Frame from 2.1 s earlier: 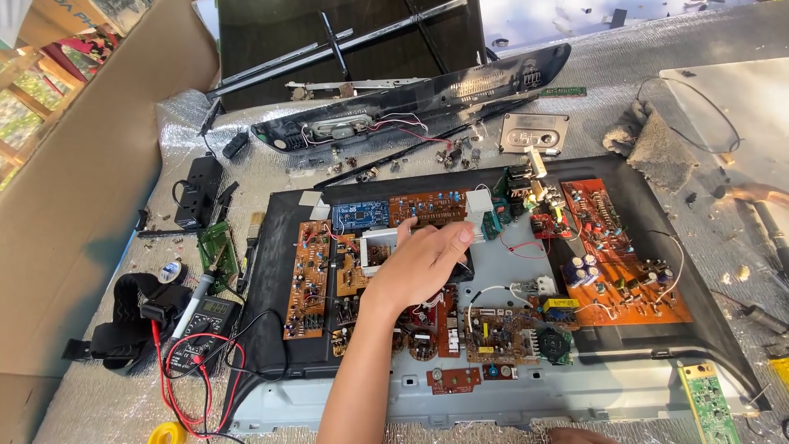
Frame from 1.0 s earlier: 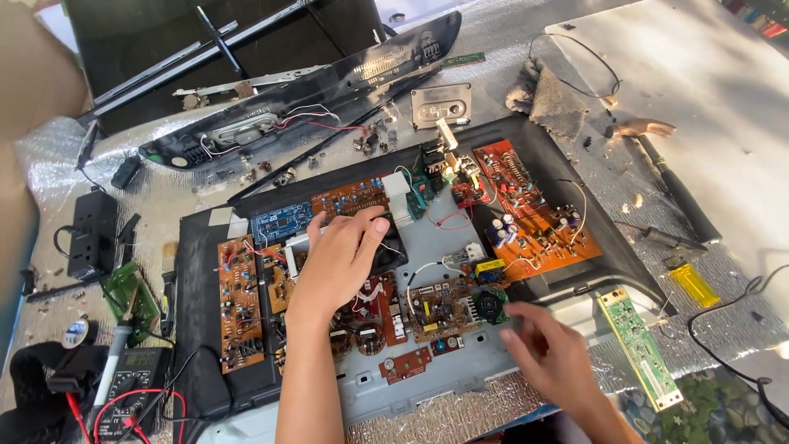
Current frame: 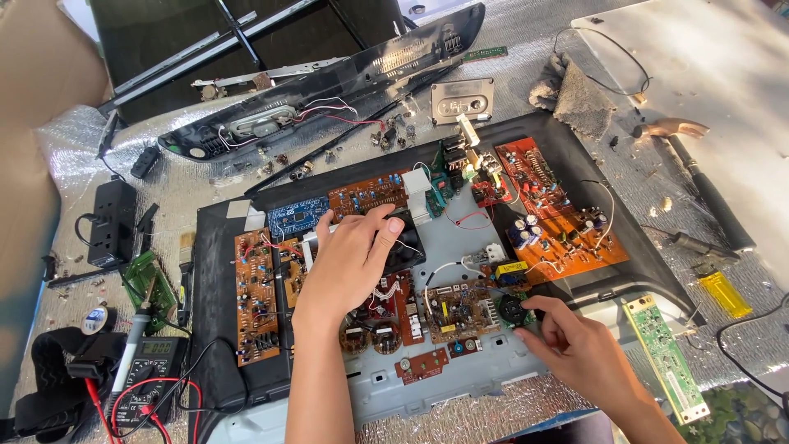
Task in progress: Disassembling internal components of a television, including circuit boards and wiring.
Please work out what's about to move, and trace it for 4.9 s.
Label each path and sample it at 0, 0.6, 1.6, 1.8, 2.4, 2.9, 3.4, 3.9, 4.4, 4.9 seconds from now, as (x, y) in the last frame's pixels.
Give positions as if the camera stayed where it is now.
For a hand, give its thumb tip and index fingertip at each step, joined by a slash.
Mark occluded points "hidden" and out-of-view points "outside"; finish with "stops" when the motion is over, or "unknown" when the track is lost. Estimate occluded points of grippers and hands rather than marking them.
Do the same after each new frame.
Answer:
left hand: (394, 220)/(400, 216) (404, 218)/(405, 213) (405, 215)/(420, 220) (406, 217)/(410, 214) (408, 218)/(416, 240) (408, 219)/(412, 223) (398, 219)/(405, 228) (399, 222)/(401, 248) (400, 222)/(410, 234) (398, 223)/(401, 225)

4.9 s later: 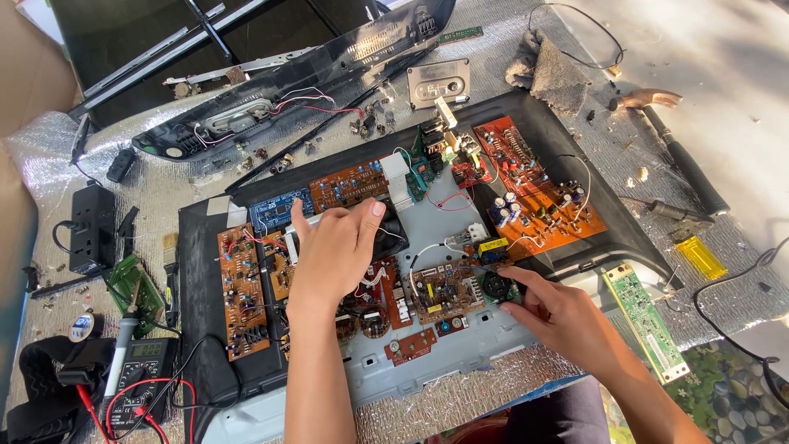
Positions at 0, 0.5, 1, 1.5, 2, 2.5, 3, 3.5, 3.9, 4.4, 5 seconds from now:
black-handled screwdriver: (666, 210) (666, 210) (666, 210) (667, 209) (450, 183) (372, 182) (366, 184) (365, 186) (363, 188) (360, 188) (360, 196)
left hand: (375, 206)/(381, 210) (375, 204)/(382, 215) (386, 207)/(395, 229) (344, 207)/(355, 198) (271, 232)/(264, 204) (262, 241)/(253, 208) (258, 243)/(250, 212) (250, 246)/(241, 211) stops
right hand: (507, 308)/(501, 271) (508, 307)/(503, 270) (592, 326)/(598, 306) (670, 220)/(680, 211) (444, 189)/(444, 176) (367, 196)/(377, 177) (359, 201)/(375, 190) (356, 202)/(376, 197) (353, 204)/(363, 189) (352, 204)/(356, 189) (350, 211)/(355, 200)

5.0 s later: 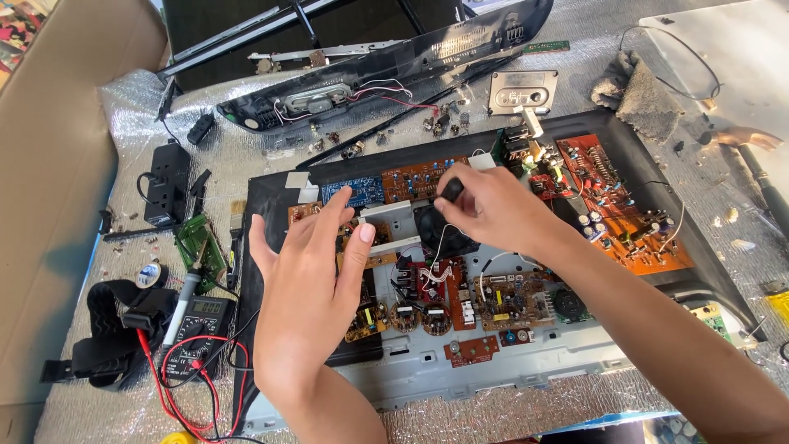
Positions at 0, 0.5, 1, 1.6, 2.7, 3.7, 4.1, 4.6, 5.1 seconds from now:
black-handled screwdriver: (451, 194) (457, 188) (448, 194) (449, 189) (449, 188) (463, 182) stops
left hand: (364, 231)/(352, 194) (368, 232)/(355, 194) (369, 232)/(356, 195) (368, 233)/(357, 194) (371, 236)/(357, 194) (366, 234)/(352, 194) (367, 237)/(353, 196) (369, 235)/(354, 194) (402, 223)/(395, 190)
right hand: (437, 207)/(440, 198) (441, 202)/(451, 191) (434, 207)/(440, 191) (438, 200)/(445, 184) (438, 199)/(453, 187) (451, 192)/(458, 183) (446, 193)/(453, 186) (450, 196)/(457, 187) (444, 199)/(450, 189)

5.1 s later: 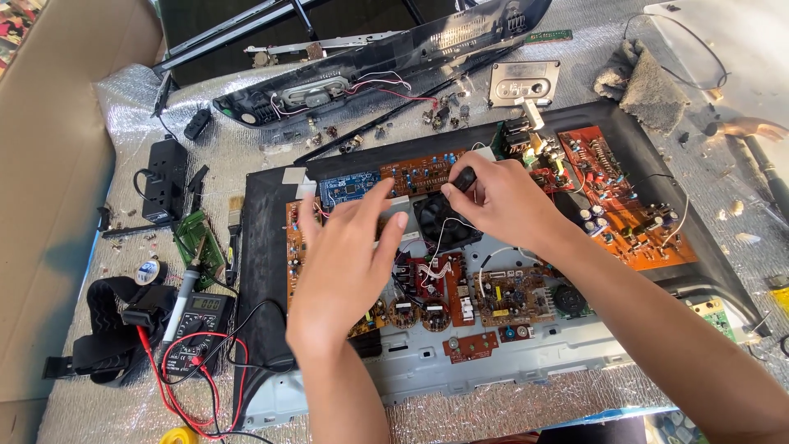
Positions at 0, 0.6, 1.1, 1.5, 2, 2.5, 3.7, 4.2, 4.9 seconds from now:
left hand: (400, 219)/(394, 186) (420, 226)/(424, 196) (424, 225)/(420, 186) (446, 251)/(426, 190) (438, 248)/(419, 191) (438, 248)/(417, 195) stops

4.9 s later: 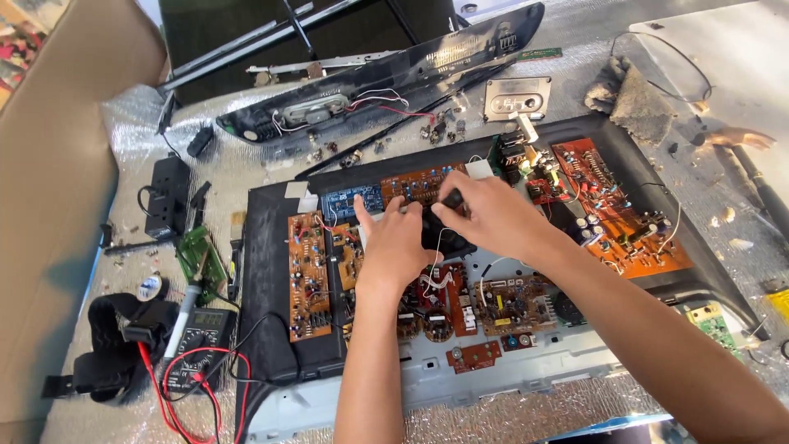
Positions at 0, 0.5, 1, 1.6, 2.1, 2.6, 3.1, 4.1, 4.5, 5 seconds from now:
right hand: (444, 206)/(444, 206) (439, 204)/(450, 204) (446, 203)/(454, 205) (443, 197)/(453, 199) (434, 206)/(440, 207) (447, 198)/(452, 201) (439, 192)/(442, 193) (436, 196)/(440, 200) stops

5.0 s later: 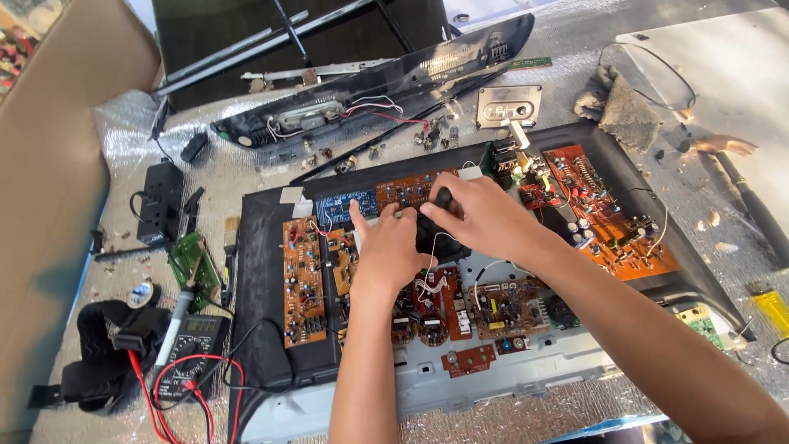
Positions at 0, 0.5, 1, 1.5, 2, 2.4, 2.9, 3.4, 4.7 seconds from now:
black-handled screwdriver: (443, 200) (451, 188) (448, 194) (437, 198) (448, 192) (443, 195) (474, 182) (708, 290) (677, 331)
left hand: (427, 260)/(411, 216) (428, 261)/(410, 217) (422, 261)/(412, 214) (428, 263)/(408, 218) (420, 263)/(410, 215) (413, 262)/(413, 211) (428, 265)/(412, 215) (384, 230)/(372, 187) (436, 263)/(427, 212)
right hand: (432, 203)/(435, 208) (441, 195)/(445, 195) (439, 203)/(441, 207) (428, 207)/(432, 207) (438, 201)/(445, 202) (437, 208)/(442, 209) (455, 190)/(458, 181) (707, 329)/(714, 308) (660, 358)/(673, 343)

